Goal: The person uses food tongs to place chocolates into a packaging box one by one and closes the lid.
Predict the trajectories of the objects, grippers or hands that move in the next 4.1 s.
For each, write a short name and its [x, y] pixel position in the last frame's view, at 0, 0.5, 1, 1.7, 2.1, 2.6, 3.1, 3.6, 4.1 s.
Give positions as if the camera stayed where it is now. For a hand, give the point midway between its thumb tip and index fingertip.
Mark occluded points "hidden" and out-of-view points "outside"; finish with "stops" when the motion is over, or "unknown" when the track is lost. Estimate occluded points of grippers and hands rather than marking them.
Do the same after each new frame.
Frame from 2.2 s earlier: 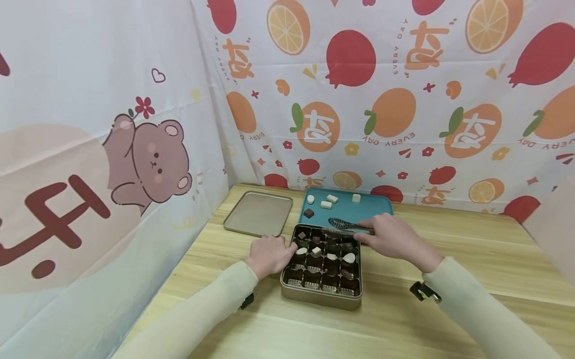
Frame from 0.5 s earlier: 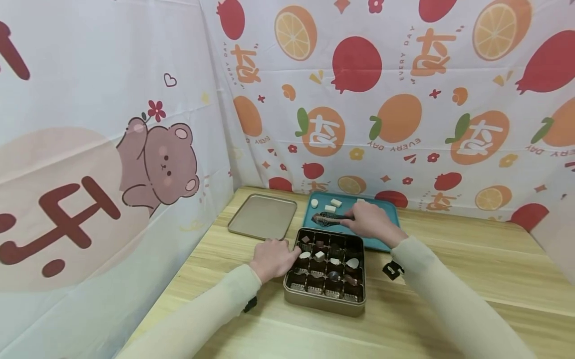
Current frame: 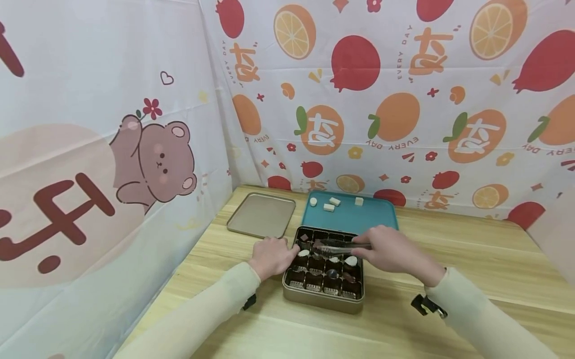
metal food tongs: [344, 246] [356, 227] [365, 222] [356, 227] [352, 221] [348, 224] [329, 250] [339, 249] [338, 254]
square dark chocolate: [317, 245] [316, 273] stops
round dark chocolate: hidden hidden hidden hidden [332, 226] [325, 229] [304, 262] [302, 270] [302, 270]
right hand: [336, 250] [344, 230] [352, 224] [340, 229] [339, 224] [337, 227] [319, 252] [329, 250] [329, 255]

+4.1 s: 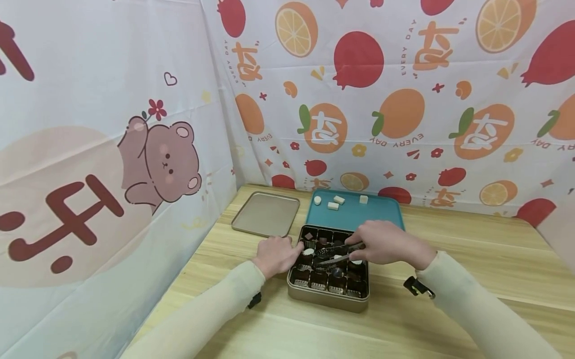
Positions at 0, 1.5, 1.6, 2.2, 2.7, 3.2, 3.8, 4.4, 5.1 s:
metal food tongs: [342, 252] [335, 249] [335, 249] [336, 246] [337, 249] [337, 244] [333, 239] [380, 208] [380, 203]
right hand: [333, 253] [326, 249] [325, 249] [326, 250] [327, 251] [325, 247] [326, 239] [369, 211] [369, 210]

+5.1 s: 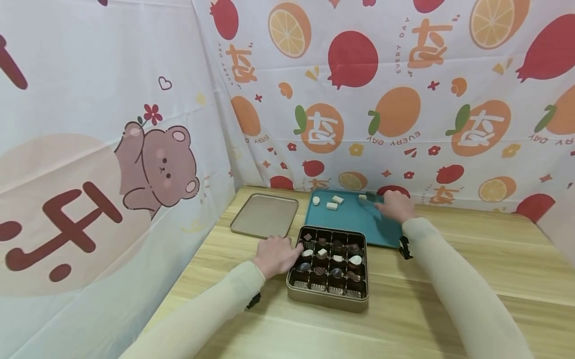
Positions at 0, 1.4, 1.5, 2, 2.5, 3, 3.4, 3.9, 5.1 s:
metal food tongs: [378, 202] [381, 208] [381, 208] [384, 227] [391, 268] [385, 261] [368, 226] [352, 206] [349, 208]
square white chocolate: [362, 197] [362, 206] [361, 205] [359, 223] [358, 272] [353, 293] stops
right hand: [367, 209] [370, 213] [370, 213] [377, 230] [384, 269] [377, 261] [358, 230] [342, 210] [340, 210]

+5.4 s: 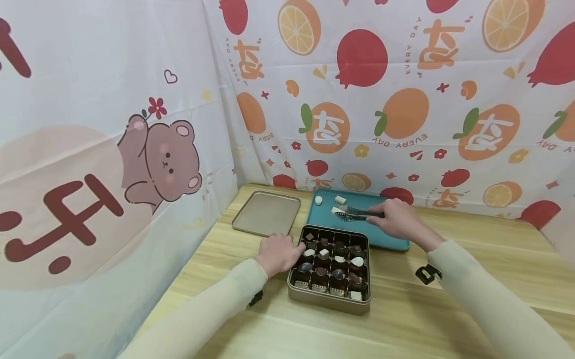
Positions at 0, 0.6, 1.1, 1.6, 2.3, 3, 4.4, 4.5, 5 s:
metal food tongs: [361, 214] [372, 260] [371, 260] [367, 218] [360, 206] [357, 204] [348, 272] [348, 271] [351, 232]
white chocolate block: [338, 210] [341, 261] [337, 287] stops
ridged rectangular white chocolate: [341, 199] [341, 199] [341, 199] [341, 199] [341, 199] [338, 200] [317, 275] [319, 288] [319, 288]
right hand: [353, 217] [366, 262] [361, 262] [357, 223] [347, 207] [346, 208] [340, 274] [340, 272] [337, 233]

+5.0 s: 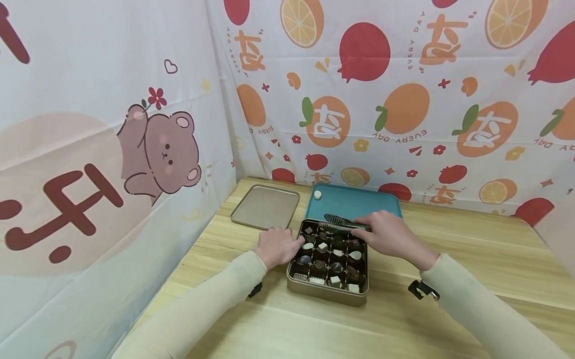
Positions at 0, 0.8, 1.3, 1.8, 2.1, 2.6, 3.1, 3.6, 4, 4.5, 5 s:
metal food tongs: [350, 226] [335, 198] [333, 195] [333, 195] [335, 196] [342, 201] [344, 241] [334, 267] [350, 244] [385, 225] [391, 225]
oval white chocolate: [317, 193] [317, 193] [317, 193] [317, 194] [320, 193] [323, 198] [313, 239] [300, 276] stops
right hand: [337, 227] [324, 201] [321, 197] [322, 200] [324, 202] [333, 203] [335, 243] [324, 267] [341, 246] [378, 227] [380, 226]

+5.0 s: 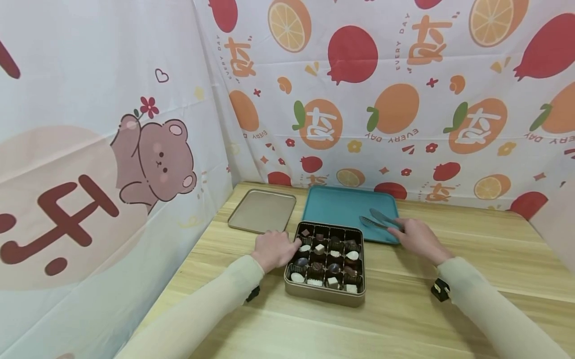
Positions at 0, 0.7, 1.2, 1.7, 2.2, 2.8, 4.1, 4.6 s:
square gold tin lid: [262, 211] [262, 211] [263, 214] [263, 207] [282, 192] [332, 206] [331, 256] [326, 256]
left hand: [277, 243] [273, 238] [258, 237] [256, 219] [251, 187] [270, 195] [293, 213] [288, 219]
right hand: [375, 226] [376, 225] [373, 237] [369, 241] [365, 239] [361, 218] [358, 242] [350, 240]

